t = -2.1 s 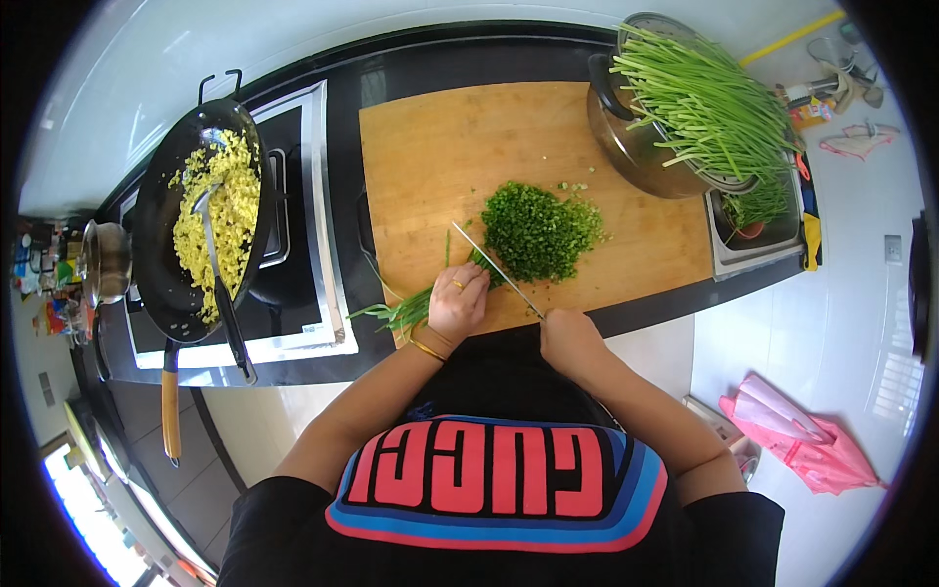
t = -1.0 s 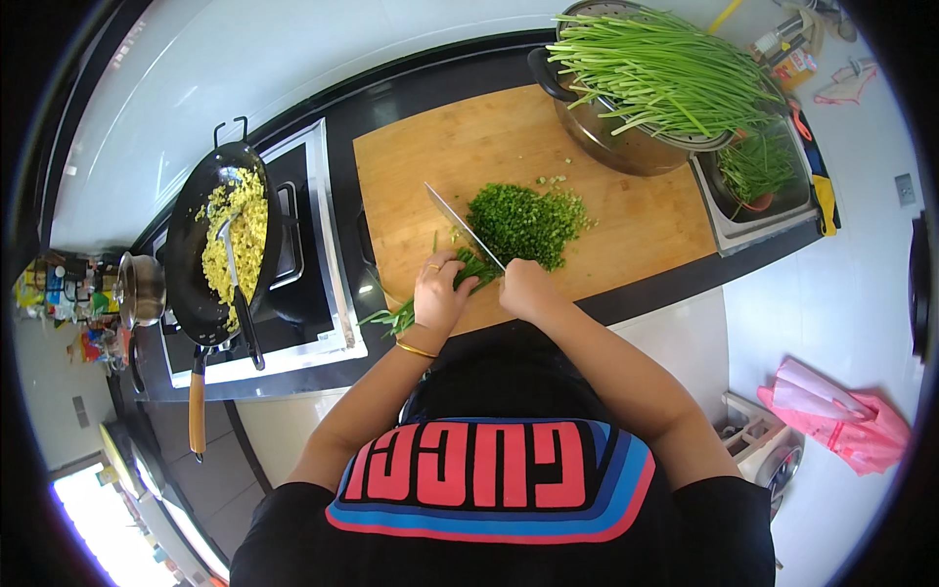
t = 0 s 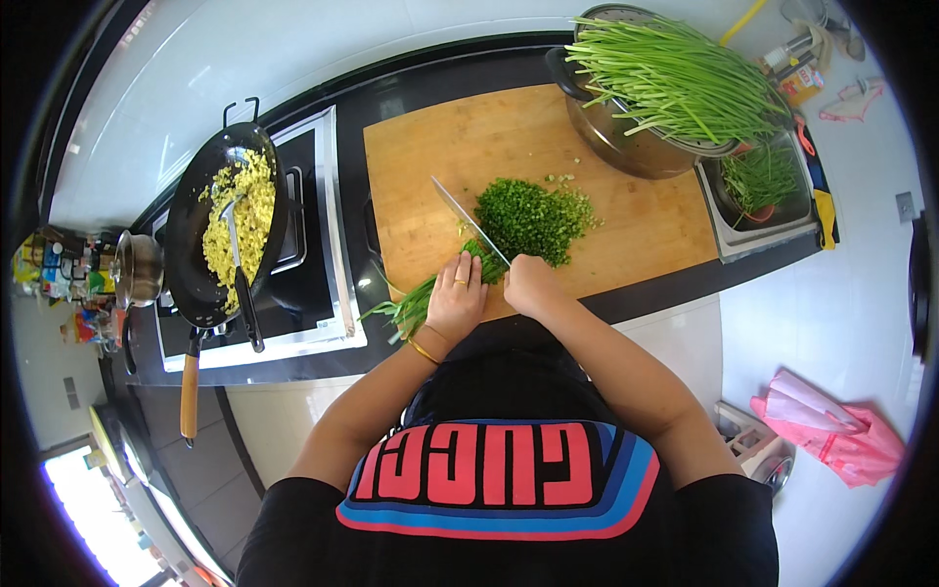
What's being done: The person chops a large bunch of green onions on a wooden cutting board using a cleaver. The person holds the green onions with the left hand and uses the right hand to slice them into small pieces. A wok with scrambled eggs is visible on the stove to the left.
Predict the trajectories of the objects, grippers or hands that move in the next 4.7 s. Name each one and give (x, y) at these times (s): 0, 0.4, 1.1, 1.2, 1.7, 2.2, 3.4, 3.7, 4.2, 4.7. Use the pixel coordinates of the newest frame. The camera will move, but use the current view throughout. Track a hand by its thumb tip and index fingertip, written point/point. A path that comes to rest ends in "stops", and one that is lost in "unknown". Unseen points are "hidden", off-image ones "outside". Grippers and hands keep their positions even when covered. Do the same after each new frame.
steel cleaver: (472, 223) (483, 219) (494, 251) (494, 251) (491, 245) (491, 253) (488, 255) (483, 254) (487, 211) (481, 249)
right hand: (513, 281)/(516, 283) (520, 275)/(530, 284) (532, 310)/(541, 317) (530, 308)/(539, 315) (532, 299)/(546, 308) (531, 310)/(538, 317) (537, 315)/(540, 316) (531, 313)/(533, 313) (515, 273)/(525, 284) (536, 305)/(538, 304)

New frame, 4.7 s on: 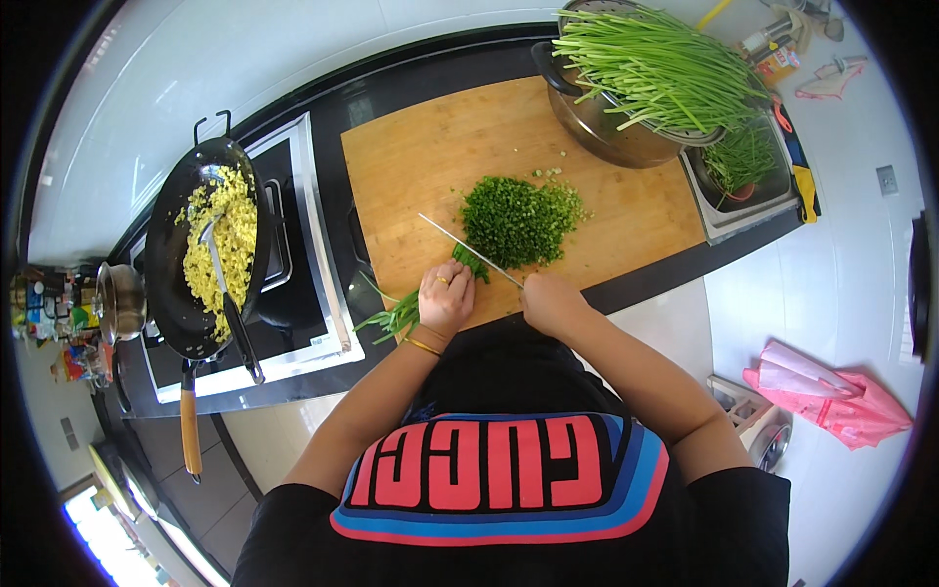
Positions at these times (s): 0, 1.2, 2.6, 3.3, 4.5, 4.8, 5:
steel cleaver: (472, 251) (468, 246) (474, 230) (481, 255) (467, 241) (474, 251) (472, 251)
right hand: (533, 303)/(534, 301) (522, 294)/(527, 297) (522, 285)/(532, 288) (534, 309)/(536, 309) (518, 293)/(526, 296) (523, 308)/(530, 308) (523, 311)/(527, 308)

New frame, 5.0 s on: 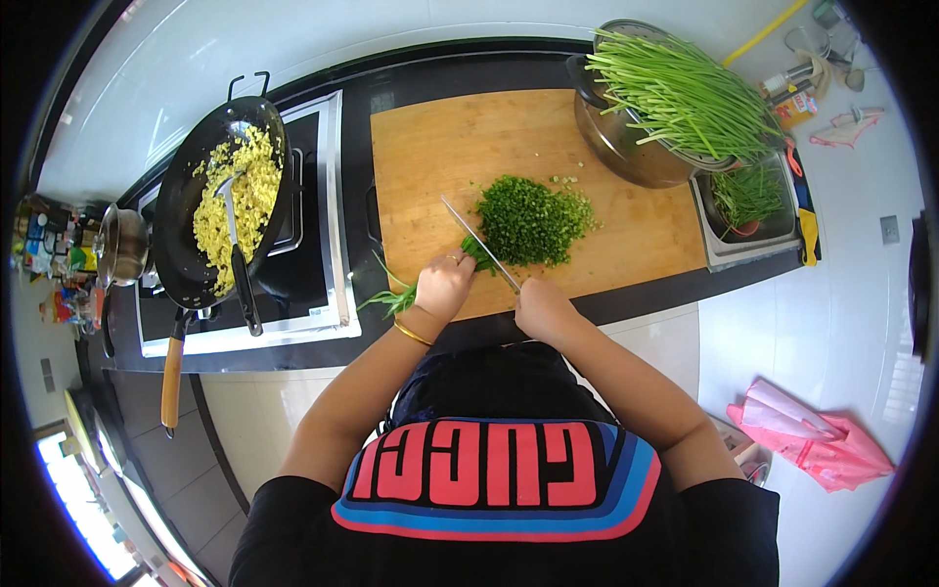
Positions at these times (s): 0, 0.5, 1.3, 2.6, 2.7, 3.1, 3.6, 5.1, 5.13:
steel cleaver: (483, 244) (477, 242) (487, 243) (477, 214) (482, 235) (482, 253) (464, 255) stops
right hand: (525, 309)/(528, 307) (520, 306)/(521, 305) (528, 299)/(538, 306) (512, 271)/(525, 279) (522, 290)/(534, 295) (527, 315)/(530, 315) (514, 316)/(515, 318) stops

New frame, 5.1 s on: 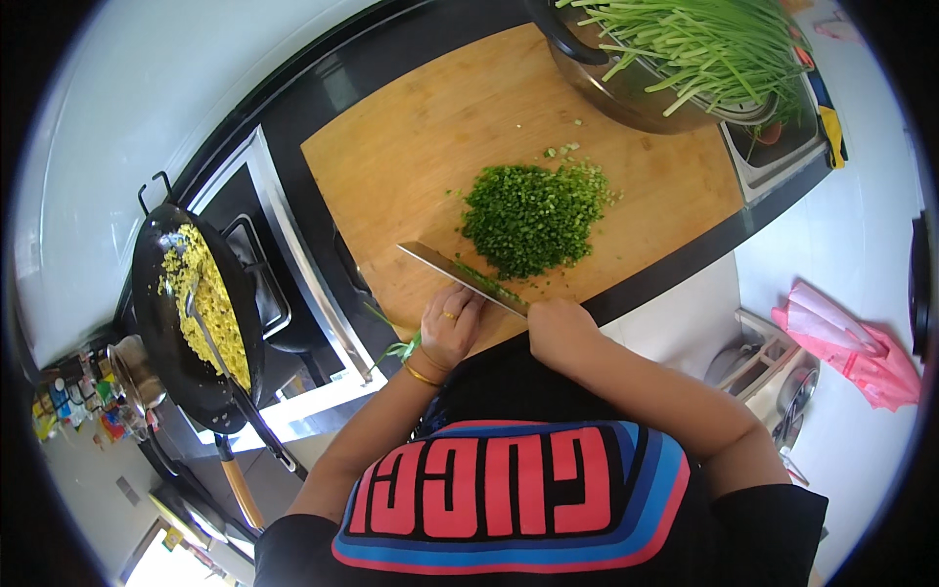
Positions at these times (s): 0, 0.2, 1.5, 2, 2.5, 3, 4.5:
steel cleaver: (464, 277) (424, 254) (496, 235) (482, 251) (474, 258) (458, 287) (491, 225)
bunch of green onions: (440, 318) (439, 315) (437, 292) (441, 296) (451, 298) (452, 291) (449, 257)
left hand: (475, 307)/(477, 296) (476, 305)/(478, 296) (470, 265)/(463, 263) (481, 277)/(467, 265) (454, 320)/(431, 303) (461, 318)/(447, 310) (409, 248)/(401, 245)
right hand: (541, 331)/(542, 332) (506, 305)/(507, 305) (549, 289)/(567, 290) (545, 301)/(556, 302) (536, 308)/(551, 310) (528, 330)/(536, 331) (541, 292)/(557, 296)

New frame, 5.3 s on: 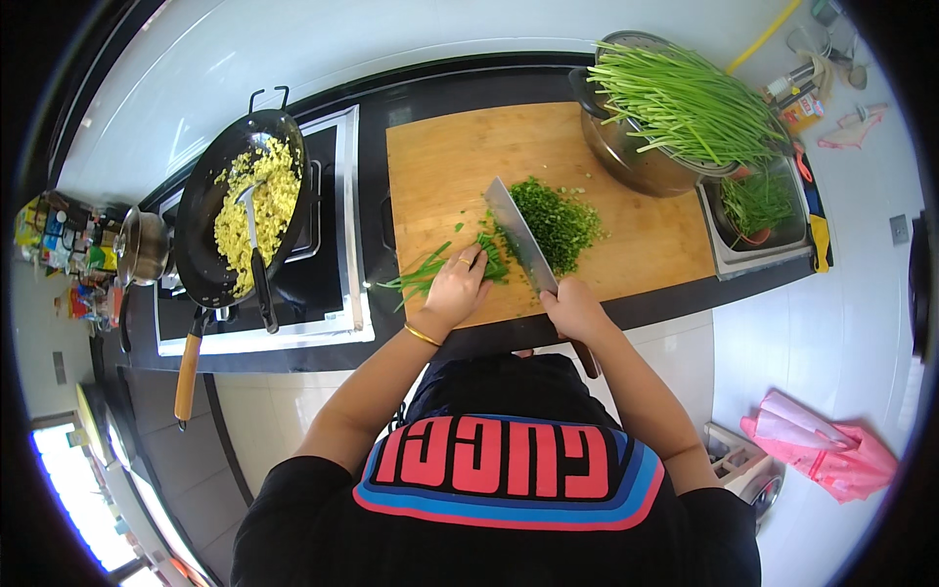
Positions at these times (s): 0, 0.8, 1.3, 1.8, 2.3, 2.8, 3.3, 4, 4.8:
steel cleaver: (519, 236) (506, 257) (529, 240) (533, 243) (537, 243) (537, 244) (528, 250) (513, 263) (502, 261)
bunch of green onions: (455, 267) (467, 262) (471, 265) (471, 265) (469, 265) (470, 265) (465, 267) (468, 266) (470, 279)
left hand: (491, 283)/(484, 255) (469, 260)/(458, 244) (467, 252)/(462, 244) (476, 230)/(471, 227) (469, 218)/(467, 217) (484, 262)/(474, 243) (488, 281)/(490, 254) (497, 284)/(493, 265) (488, 282)/(492, 271)
right hand: (543, 294)/(554, 304) (542, 312)/(551, 321) (554, 302)/(563, 313) (558, 303)/(565, 314) (559, 305)/(566, 316) (558, 304)/(566, 315) (554, 308)/(562, 319) (547, 317)/(556, 327) (539, 315)/(543, 322)

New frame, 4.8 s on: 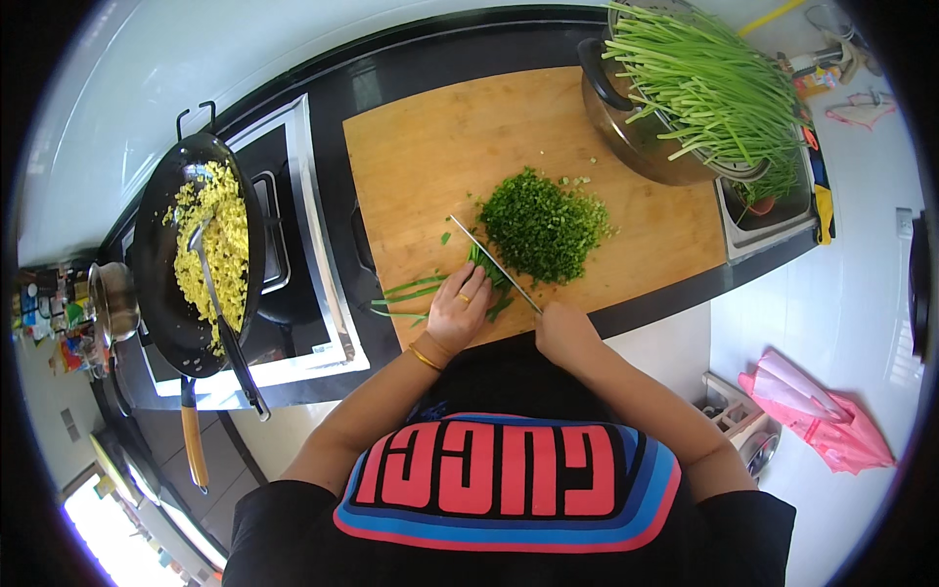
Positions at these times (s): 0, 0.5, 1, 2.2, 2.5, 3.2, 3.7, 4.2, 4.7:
steel cleaver: (496, 264) (510, 266) (503, 267) (483, 259) (498, 237) (486, 261) (500, 229) (519, 237) (505, 269)
right hand: (543, 324)/(546, 329) (559, 323)/(567, 330) (552, 327)/(557, 330) (538, 319)/(540, 319) (544, 303)/(548, 308) (538, 327)/(540, 328) (536, 293)/(548, 301) (548, 308)/(561, 312) (549, 329)/(556, 335)

